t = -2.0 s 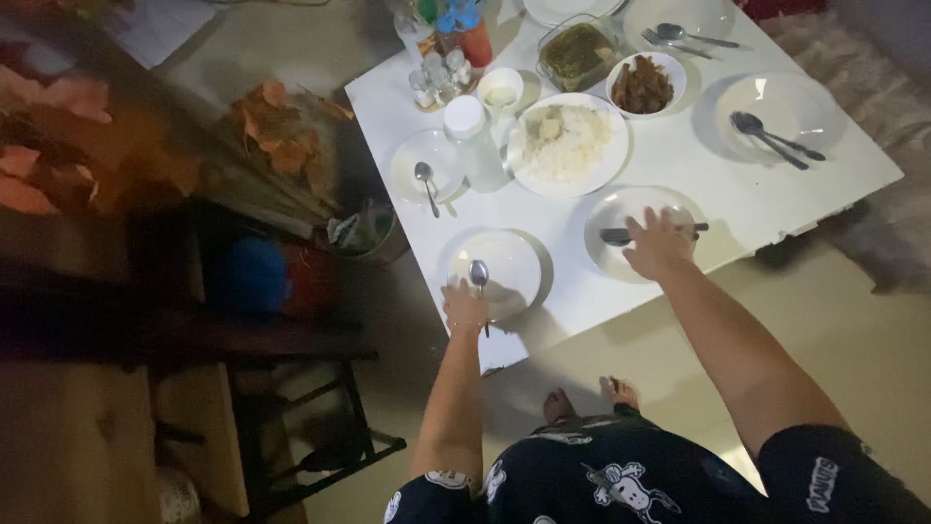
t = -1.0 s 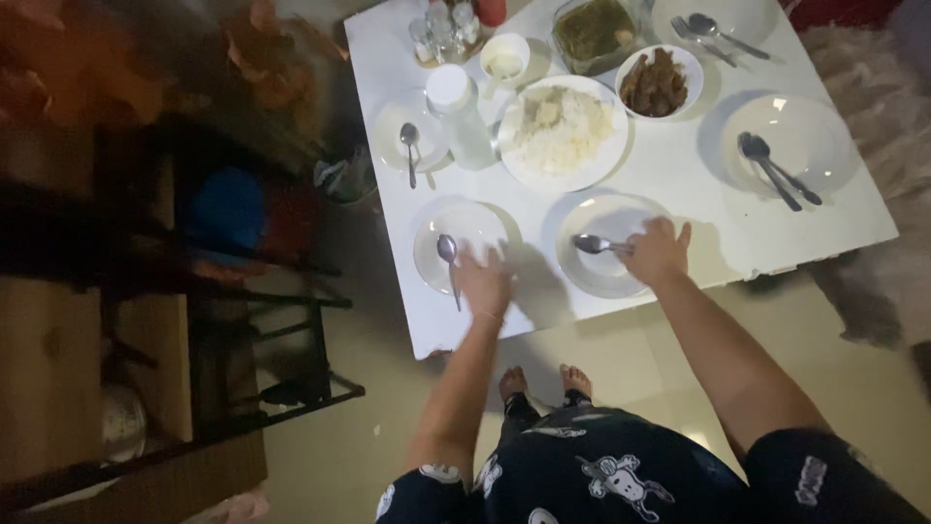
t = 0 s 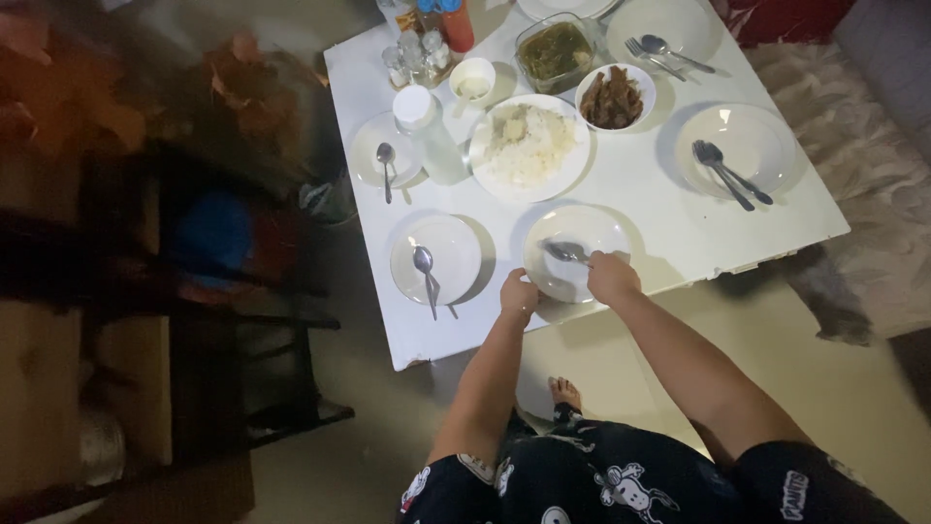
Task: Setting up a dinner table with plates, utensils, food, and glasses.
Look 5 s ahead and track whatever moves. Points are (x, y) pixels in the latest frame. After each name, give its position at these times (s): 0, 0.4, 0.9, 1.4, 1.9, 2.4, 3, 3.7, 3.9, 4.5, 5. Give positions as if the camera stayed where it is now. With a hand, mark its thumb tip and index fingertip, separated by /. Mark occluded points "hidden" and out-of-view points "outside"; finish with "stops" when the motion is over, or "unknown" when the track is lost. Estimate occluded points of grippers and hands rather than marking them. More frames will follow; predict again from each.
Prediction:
large white deep plate: (735, 150) (735, 150) (735, 150) (735, 150) (747, 145) (719, 168) (707, 174) (711, 182) stops
left hand: (540, 278)/(526, 271) (539, 281)/(526, 274) (533, 280)/(525, 273) (535, 278)/(534, 270) (537, 268)/(536, 260) (532, 258)/(530, 253) (535, 257)/(533, 254) stops
right hand: (595, 270)/(597, 270) (600, 273)/(597, 268) (595, 280)/(594, 277) (660, 207)/(673, 183) (698, 207)/(703, 200) (680, 231)/(680, 213) (660, 229)/(664, 221) (588, 224)/(598, 205) (595, 224)/(598, 204) stops

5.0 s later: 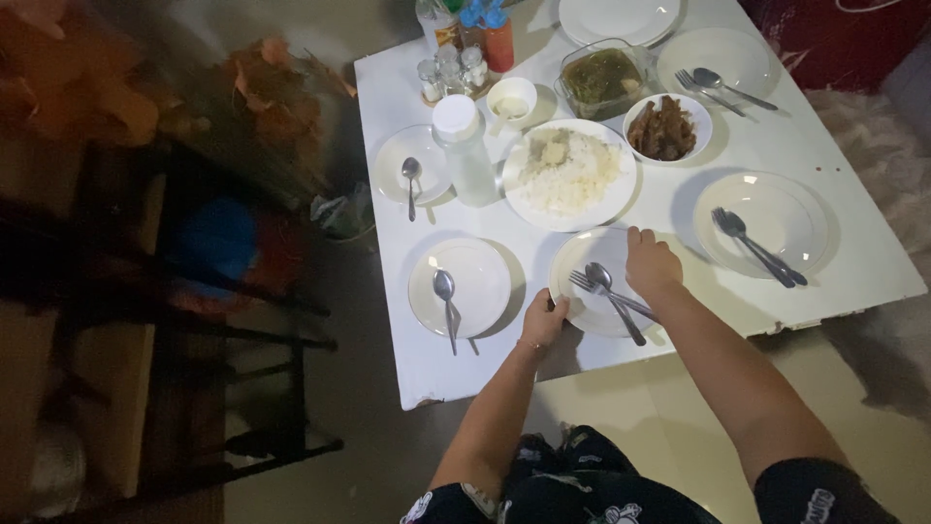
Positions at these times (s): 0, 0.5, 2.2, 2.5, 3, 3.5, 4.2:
clear bottle with white cap: (464, 150) (464, 150) (464, 150) (456, 146) (495, 75) outside (540, 16)
left hand: (569, 299)/(562, 297) (519, 301)/(510, 286) (391, 189)/(384, 194) (393, 204)/(388, 209) (394, 195)/(399, 206) (390, 193)/(395, 205) (394, 195)/(398, 198)
right hand: (635, 261)/(636, 236) (543, 290)/(540, 255) (426, 238)/(458, 217) (417, 157)/(471, 128) (459, 101)/(499, 71) (508, 3)/outside (513, 43)/(560, 16)

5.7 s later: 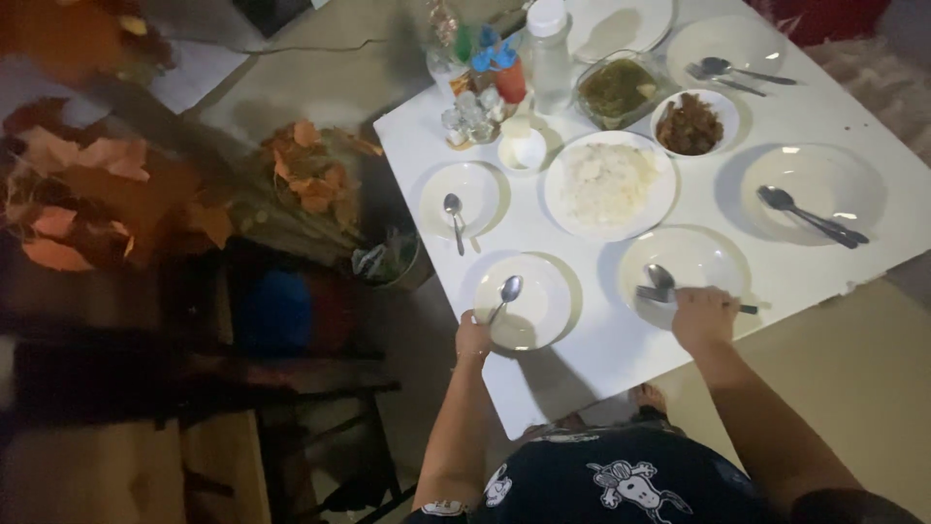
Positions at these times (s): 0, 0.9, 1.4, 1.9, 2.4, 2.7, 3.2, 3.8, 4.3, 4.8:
white shallow bowl: (522, 301) (555, 289) (563, 294) (581, 293) (581, 291) (585, 290) (588, 283) (588, 283) (584, 285) (580, 287)
metal spoon: (503, 300) (503, 300) (503, 300) (580, 319) (611, 221) (634, 182) (594, 158) (611, 194) (610, 213) (664, 172)
metal spoon: (668, 284) (689, 273) (697, 274) stops
metal fork: (671, 297) (734, 275) (737, 275) (739, 261) stops
left hand: (495, 316)/(475, 310) (548, 325)/(518, 329) (543, 329)/(517, 329) (584, 335)/(580, 331) (561, 329)/(548, 323) (565, 325)/(554, 320) (563, 320)/(553, 314) (563, 316)/(553, 312) (562, 319)/(551, 317) (561, 322)/(551, 321)
right hand: (684, 307)/(686, 293) (715, 274)/(708, 269) (703, 275)/(696, 266) (593, 329)/(592, 315) (643, 219)/(643, 220) (666, 191)/(654, 177) (615, 163)/(605, 156) (636, 192)/(621, 189) (647, 205)/(631, 209) (698, 186)/(674, 175)

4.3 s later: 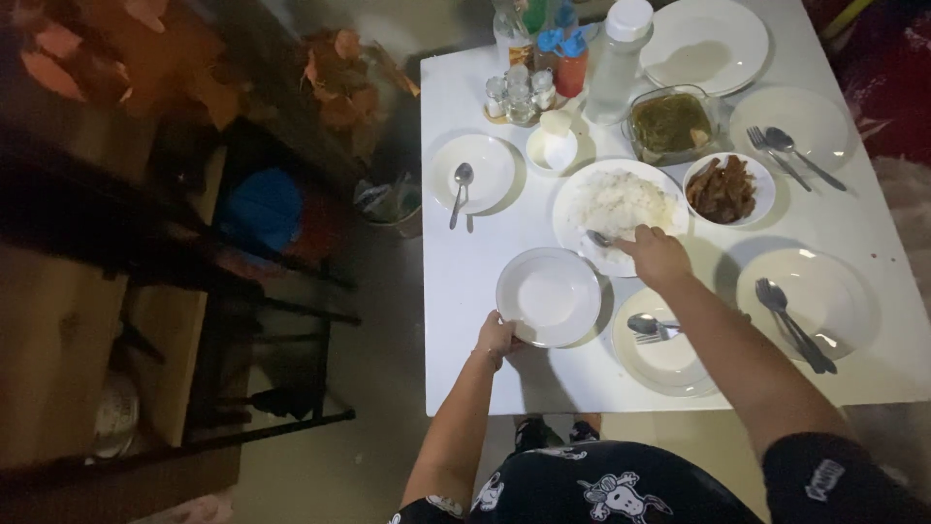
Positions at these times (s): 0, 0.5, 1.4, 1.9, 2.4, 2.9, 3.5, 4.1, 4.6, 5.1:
white shallow bowl: (548, 297) (542, 297) (546, 296) (541, 300) (540, 298) (537, 304) (537, 303) (525, 300) (530, 307) (536, 306)
metal spoon: (605, 240) (674, 223) (652, 215) (668, 242) (677, 236) (769, 189) (747, 201) (739, 217) stops
metal fork: (656, 336) (656, 336) (656, 336) (656, 336) (656, 336) (656, 336) (656, 336) (654, 328) (688, 327) (730, 309)
left hand: (515, 320)/(507, 314) (512, 322)/(505, 317) (513, 322)/(506, 316) (511, 324)/(505, 318) (509, 325)/(505, 320) (506, 332)/(503, 324) (493, 301)/(484, 290) (469, 257)/(472, 267) (480, 287)/(479, 291) (504, 313)/(489, 317)
right hand: (635, 247)/(620, 245) (691, 248)/(675, 229) (667, 236)/(657, 218) (693, 271)/(682, 243) (702, 270)/(691, 254) (773, 223)/(781, 208) (744, 221)/(765, 206) (691, 328)/(686, 331) (710, 334)/(704, 333) (719, 313)/(708, 308)

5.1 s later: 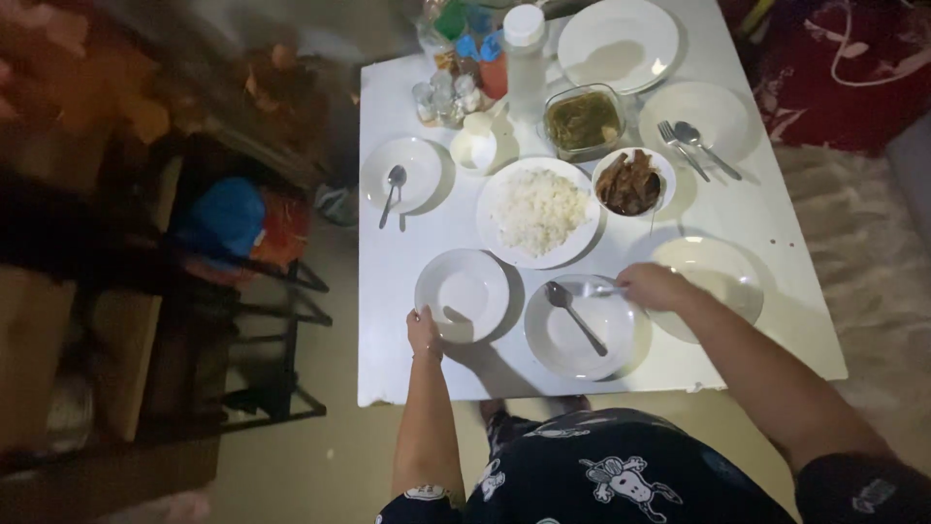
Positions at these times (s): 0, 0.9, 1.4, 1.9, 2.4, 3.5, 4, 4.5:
white shallow bowl: (461, 295) (459, 290) (461, 293) (463, 292) (466, 287) (444, 293) (440, 294) (414, 311)
large white deep plate: (704, 287) (704, 287) (704, 287) (704, 287) (704, 287) (700, 276) (712, 274) (735, 260)
metal spoon: (573, 314) (573, 314) (557, 306) (603, 138) (628, 87) (620, 136) stops
metal fork: (604, 290) (588, 305) (591, 318) stops
left hand: (427, 303)/(419, 308) (443, 316)/(424, 313) (439, 317)/(431, 321) (440, 314)/(437, 321) (445, 310)/(442, 317) (414, 311)/(421, 321) (409, 328)/(411, 327) (388, 349)/(386, 349)
right hand: (622, 296)/(616, 292) (594, 319)/(600, 323) (591, 334)/(579, 330) (644, 139)/(642, 139) (644, 92)/(646, 100) (719, 230)/(736, 210) (759, 284)/(762, 270) (779, 280)/(780, 273)

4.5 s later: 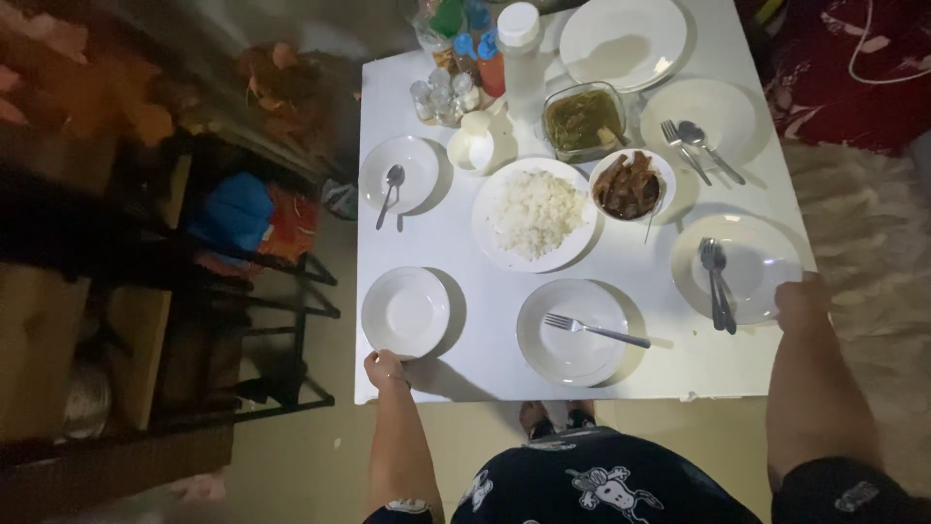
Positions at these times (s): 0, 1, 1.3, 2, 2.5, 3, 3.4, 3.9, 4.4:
white dinner plate: (573, 332) (558, 334) (552, 334) (487, 385) hidden hidden hidden hidden hidden
left hand: (378, 352)/(377, 351) (509, 326)/(508, 321) (505, 329)/(500, 318) (278, 435)/(241, 415) outside outside outside outside outside
right hand: (783, 290)/(785, 281) (605, 330)/(610, 307) (590, 327)/(597, 295) (305, 430)/(282, 391) outside outside outside outside outside

